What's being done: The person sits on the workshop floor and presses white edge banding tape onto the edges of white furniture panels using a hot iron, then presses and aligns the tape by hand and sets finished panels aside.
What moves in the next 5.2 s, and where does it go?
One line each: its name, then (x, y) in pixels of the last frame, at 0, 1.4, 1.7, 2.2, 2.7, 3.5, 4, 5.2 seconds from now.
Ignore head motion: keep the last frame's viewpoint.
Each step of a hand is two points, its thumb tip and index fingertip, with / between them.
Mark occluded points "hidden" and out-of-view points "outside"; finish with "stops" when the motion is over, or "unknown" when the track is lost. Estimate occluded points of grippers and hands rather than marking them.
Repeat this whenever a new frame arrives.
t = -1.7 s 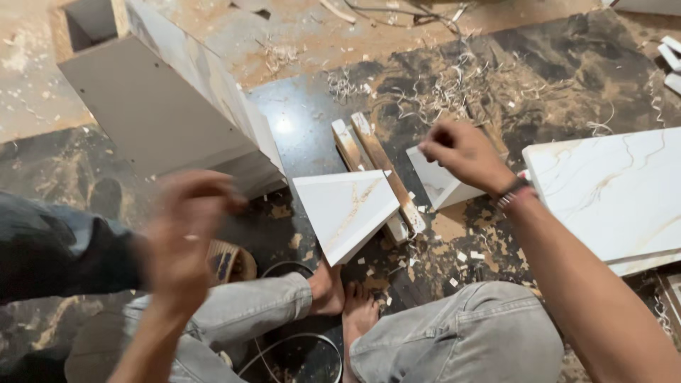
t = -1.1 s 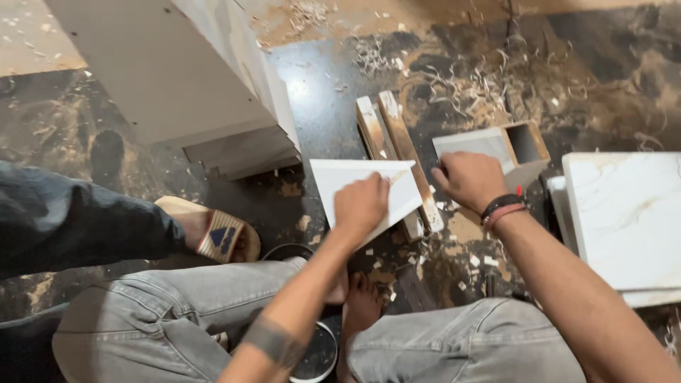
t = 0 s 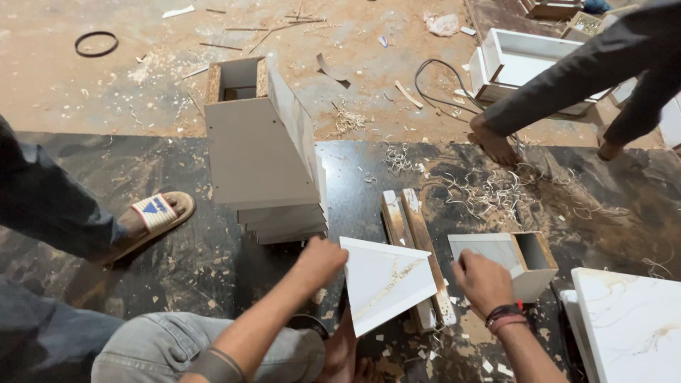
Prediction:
white trapezoid panel box: (383, 280) (383, 280) (383, 280) (381, 284) (392, 310) (395, 318) stops
white edge banding tape: (311, 320) (303, 247) (343, 325) (346, 345) (355, 294) (365, 291) (322, 256) (321, 261)
left hand: (334, 269)/(336, 267) (289, 251)/(281, 241) (347, 330)/(339, 302) (362, 343)/(358, 325) (349, 298)/(355, 281) (355, 292)/(358, 271) (188, 252)/(185, 241) (390, 286)/(394, 278)
right hand: (443, 265)/(455, 269) (454, 279)/(458, 272) (438, 310)/(434, 283) (427, 301)/(427, 289) (430, 282)/(429, 280) (419, 296)/(417, 299) (464, 290)/(462, 285) (431, 293)/(429, 284)

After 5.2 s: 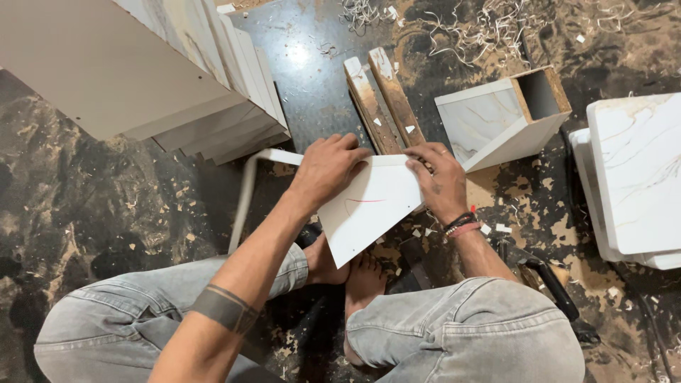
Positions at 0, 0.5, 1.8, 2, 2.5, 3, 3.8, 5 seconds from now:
white edge banding tape: (279, 156) (303, 166) (303, 168) (302, 168) (301, 165) (306, 164) (281, 170) (229, 204)
metal iron with black handle: (537, 282) (537, 282) (537, 282) (537, 282) (495, 245) (365, 180) (310, 166) (260, 166)
left hand: (363, 164)/(367, 154) (382, 169)/(382, 158) (385, 167)/(382, 156) (389, 167)/(386, 157) (398, 161)/(392, 152) (401, 160)/(397, 150) (371, 158)/(367, 150) (323, 155)/(324, 149)
right hand: (410, 161)/(407, 152) (409, 163)/(407, 152) (460, 185)/(466, 169) (533, 239)/(542, 228) (529, 231)/(529, 239) (479, 152)/(479, 159) (439, 121)/(441, 137) (383, 104)/(394, 124)

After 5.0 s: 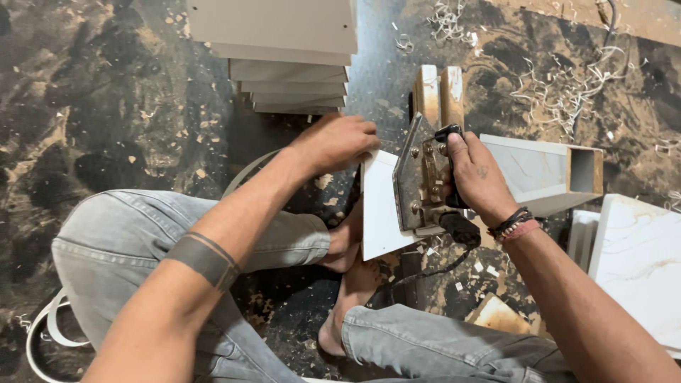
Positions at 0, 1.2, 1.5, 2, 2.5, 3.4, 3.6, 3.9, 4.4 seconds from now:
white edge banding tape: (255, 164) (261, 156) (260, 152) (257, 152) (253, 144) (249, 146) stops
metal iron with black handle: (428, 179) (422, 175) (401, 168) (383, 163) (370, 156) (350, 151) (338, 152) (327, 153) (311, 165)
right hand: (453, 135)/(449, 156) (459, 133)/(455, 152) (440, 122)/(436, 135) (426, 117)/(421, 133) (416, 110)/(414, 127) (413, 109)/(411, 126) (413, 110)/(408, 125) (414, 115)/(409, 131) (416, 131)/(414, 148)

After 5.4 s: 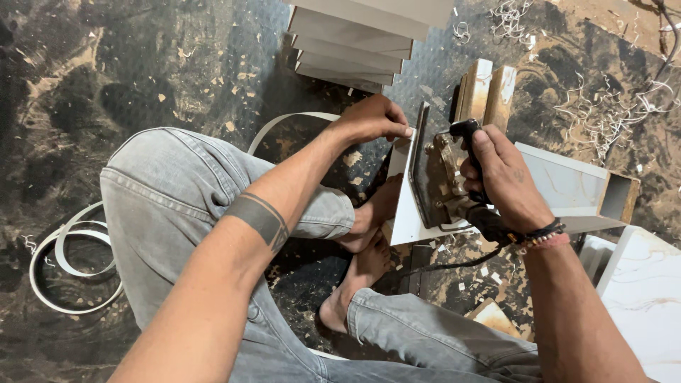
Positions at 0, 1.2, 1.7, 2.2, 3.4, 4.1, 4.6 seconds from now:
white trapezoid panel box: (409, 211) (409, 211) (409, 211) (436, 203) (429, 208) (427, 201) (426, 199)
white edge banding tape: (289, 115) (265, 114) stops
metal iron with black handle: (445, 176) (448, 175) (479, 182) (515, 269) (546, 330) stops
left hand: (411, 134)/(405, 134) (378, 118)/(380, 100) (410, 139)/(412, 131) (408, 148)/(415, 141) (433, 175)/(444, 157) (407, 160)/(417, 142) (409, 154)/(413, 141)
right hand: (478, 133)/(468, 151) (469, 130)/(459, 141) (508, 149)/(496, 160) (553, 247)/(538, 252) (439, 244)/(480, 181) (428, 248)/(462, 169) (425, 247)/(458, 167)

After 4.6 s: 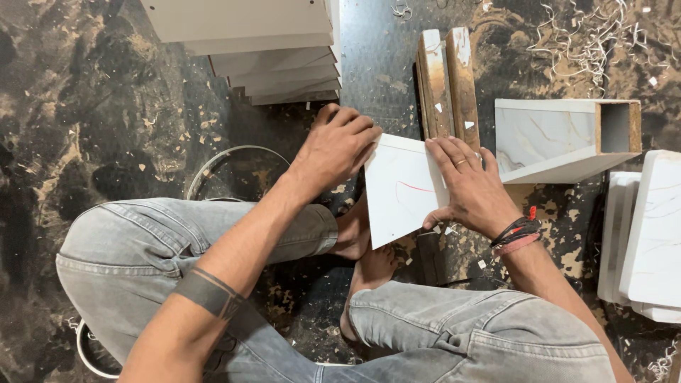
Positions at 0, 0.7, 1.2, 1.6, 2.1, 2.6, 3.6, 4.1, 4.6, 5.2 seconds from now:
white trapezoid panel box: (404, 186) (414, 182) (419, 183) (419, 185) (419, 190) (421, 189) (415, 190) (418, 190) (421, 190) (416, 186)
left hand: (374, 146)/(375, 131) (372, 113)/(370, 106) (379, 110)/(378, 95) (432, 121)/(410, 125) (399, 116)/(380, 138) (400, 121)/(383, 128) (401, 115)/(382, 129) (400, 111)/(386, 125) (442, 128)/(414, 112) (390, 105)/(386, 110)
right hand: (424, 233)/(432, 143) (391, 103)/(399, 123) (468, 98)/(442, 134) (463, 108)/(450, 134) (400, 103)/(410, 122) (476, 82)/(447, 109) (467, 163)/(478, 164) (426, 113)/(431, 113) (453, 122)/(448, 140) (465, 120)/(456, 126)

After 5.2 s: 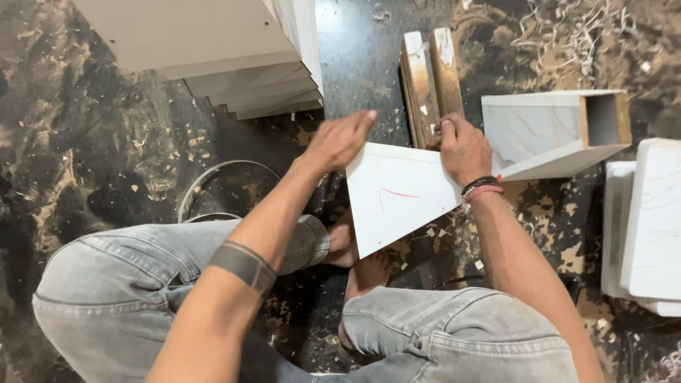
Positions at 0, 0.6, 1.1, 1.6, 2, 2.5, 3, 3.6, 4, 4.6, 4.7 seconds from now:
white trapezoid panel box: (397, 191) (393, 193) (393, 193) (393, 193) (393, 193) (393, 193) (393, 193) (393, 193) (396, 185) (402, 162) (408, 156)
white edge banding tape: (218, 166) (218, 166) (308, 152) (295, 146) (288, 126) (302, 221) (372, 238) (328, 229) (322, 234) (323, 206) (325, 199)
left hand: (369, 111)/(368, 115) (282, 165)/(282, 165) (306, 164)/(292, 152) (298, 165)/(287, 163) (293, 142)/(286, 150) (398, 217)/(393, 198) (345, 255)/(346, 230) (409, 239)/(421, 219) (409, 229)/(416, 215) (409, 210)/(413, 206) (411, 205)/(416, 200)
right hand: (447, 120)/(440, 126) (537, 177)/(544, 150) outside/(461, 375) unknown

